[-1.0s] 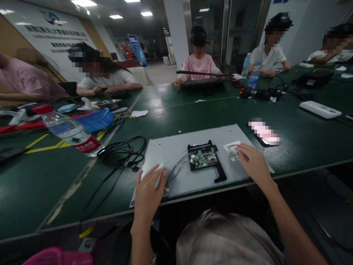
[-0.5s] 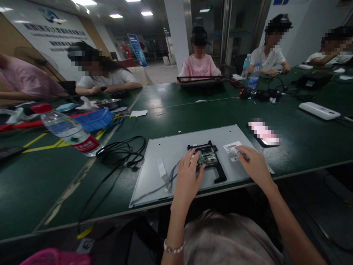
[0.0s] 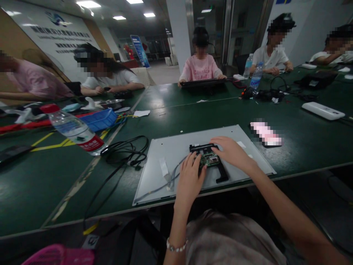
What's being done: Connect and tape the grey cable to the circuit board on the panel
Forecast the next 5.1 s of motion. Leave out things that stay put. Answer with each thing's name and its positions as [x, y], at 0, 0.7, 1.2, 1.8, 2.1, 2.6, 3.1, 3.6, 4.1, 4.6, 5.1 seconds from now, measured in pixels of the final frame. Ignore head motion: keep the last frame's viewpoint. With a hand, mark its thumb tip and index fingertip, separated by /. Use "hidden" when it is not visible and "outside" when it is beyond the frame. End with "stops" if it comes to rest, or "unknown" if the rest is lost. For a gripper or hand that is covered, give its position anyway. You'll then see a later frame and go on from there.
small white tape piece: hidden [207, 137] [223, 140] [222, 141] [222, 141] [224, 139] [223, 140] [222, 140] [209, 142] [195, 144] [195, 144]
right hand: [214, 149]/[208, 145] [209, 138]/[205, 139] [228, 139]/[222, 138] [226, 143]/[222, 139] [224, 143]/[221, 141] [227, 139]/[224, 140] [226, 142]/[223, 141] [224, 139]/[222, 140] [198, 145]/[197, 147] [207, 146]/[203, 143] [241, 154]/[236, 147]

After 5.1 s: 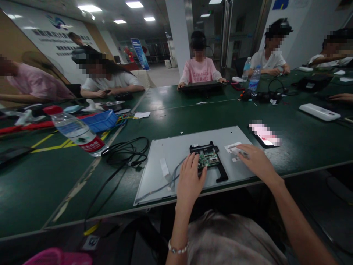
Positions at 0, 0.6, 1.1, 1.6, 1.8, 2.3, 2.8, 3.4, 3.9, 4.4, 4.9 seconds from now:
long white tape strip: [164, 166] [164, 166] [164, 166] [164, 166] [165, 167] [167, 168] [177, 171] [177, 170] [179, 172] [180, 173] [177, 171]
small white tape piece: [234, 150] [232, 151] [220, 158] stops
left hand: [204, 168]/[200, 156] [205, 168]/[201, 155] [204, 168]/[201, 156] [192, 168]/[190, 155] [167, 177]/[164, 166] [166, 175]/[169, 171] [179, 183]/[180, 174] [177, 176]/[176, 165] [179, 176]/[177, 164] [179, 176]/[175, 163] [182, 183]/[181, 170]
right hand: [240, 154]/[235, 148] [235, 154]/[231, 155] [222, 159]/[219, 161] [226, 159]/[220, 157] [226, 159]/[220, 157] [226, 161]/[219, 158] [198, 178]/[188, 171] [182, 201]/[179, 185] [185, 210]/[181, 188] [191, 204]/[182, 190] [210, 192]/[198, 182]

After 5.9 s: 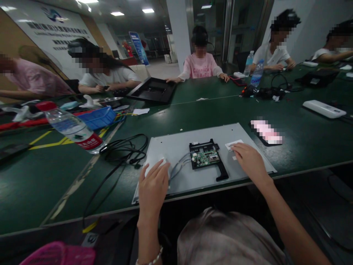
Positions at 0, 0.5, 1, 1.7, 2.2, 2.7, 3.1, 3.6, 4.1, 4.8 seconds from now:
long white tape strip: [164, 162] [163, 160] [160, 148] stops
small white tape piece: [195, 143] [195, 143] [195, 143] [195, 143] [205, 137] [215, 130] [219, 129] [219, 129] [219, 129] [216, 128]
small white tape piece: [231, 148] [231, 145] [220, 129] stops
left hand: [166, 171]/[171, 165] [165, 171]/[165, 162] [177, 169]/[176, 153] [178, 166]/[177, 150] [204, 164]/[202, 151] [202, 163]/[201, 149] [196, 160]/[190, 142] [179, 166]/[164, 152] [188, 158]/[178, 143] [203, 156]/[201, 145]
right hand: [237, 152]/[230, 149] [240, 152]/[232, 145] [233, 149]/[228, 142] [232, 149]/[226, 142] [196, 143]/[191, 141] [216, 132]/[212, 133] [228, 141]/[224, 131] [231, 151]/[230, 138] [227, 140]/[226, 129] [219, 129]/[216, 132]

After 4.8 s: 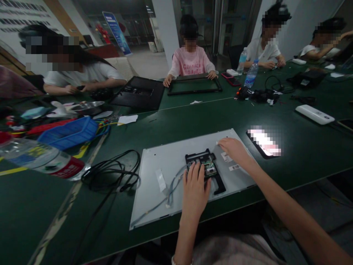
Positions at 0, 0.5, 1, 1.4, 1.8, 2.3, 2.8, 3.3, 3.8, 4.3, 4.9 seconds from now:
long white tape strip: [161, 180] [161, 180] [161, 180] [161, 180] [161, 180] [161, 180] [161, 180] [161, 181] [164, 184] [175, 188] [180, 192]
small white tape piece: [217, 143] [202, 150] stops
small white tape piece: [230, 161] [230, 161] [230, 161] [230, 161] [228, 160] [217, 168] [220, 169] [219, 173] stops
left hand: [207, 180]/[204, 166] [207, 180]/[204, 166] [207, 180]/[205, 166] [207, 180]/[205, 166] [208, 180]/[206, 166] [208, 180]/[205, 166] [194, 184]/[193, 170] [166, 198]/[167, 189] [168, 193]/[171, 185] [177, 192]/[173, 180] [185, 194]/[176, 178]
right hand: [221, 145]/[217, 147] [205, 153]/[203, 154] [220, 152]/[214, 148] [233, 164]/[228, 158] [232, 162]/[226, 160] [221, 170]/[215, 168] [224, 170]/[218, 166] [227, 170]/[220, 167] [227, 170]/[220, 167] [227, 170]/[220, 167] [225, 174]/[217, 168]

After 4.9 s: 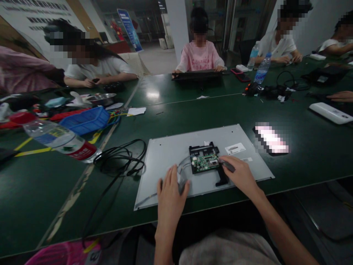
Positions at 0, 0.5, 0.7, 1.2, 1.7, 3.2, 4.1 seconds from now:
long white tape strip: [181, 179] [172, 166] [174, 162] [173, 162] [167, 164] [163, 164] [163, 164]
small white tape piece: [207, 144] [207, 144] [207, 144] [207, 144] [207, 144] [206, 142] [223, 142]
small white tape piece: [220, 160] [219, 157] [227, 151] [235, 151] [236, 151] hidden hidden
left hand: [186, 182]/[177, 167] [181, 180]/[184, 173] [175, 178]/[180, 171] [177, 178]/[177, 169] [166, 174]/[168, 167] [208, 171]/[204, 157] [176, 174]/[169, 162]
right hand: [226, 166]/[219, 160] [225, 162]/[218, 160] [232, 158]/[225, 155] [243, 159]/[235, 152] [243, 159]/[237, 151] [208, 143]/[205, 145] [231, 145]/[225, 141]

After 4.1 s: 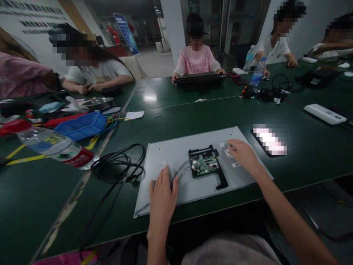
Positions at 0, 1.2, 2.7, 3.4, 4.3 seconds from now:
small white tape piece: [222, 145] [206, 147] stops
small white tape piece: hidden hidden [230, 156] [221, 163] [221, 164]
left hand: [176, 178]/[170, 166] [205, 175]/[201, 161] [207, 175]/[203, 161] [207, 176]/[203, 161] [167, 181]/[172, 173]
right hand: [230, 148]/[225, 143] [209, 148]/[206, 151] [234, 160]/[229, 159] [227, 169]/[220, 164] [232, 171]/[223, 166]

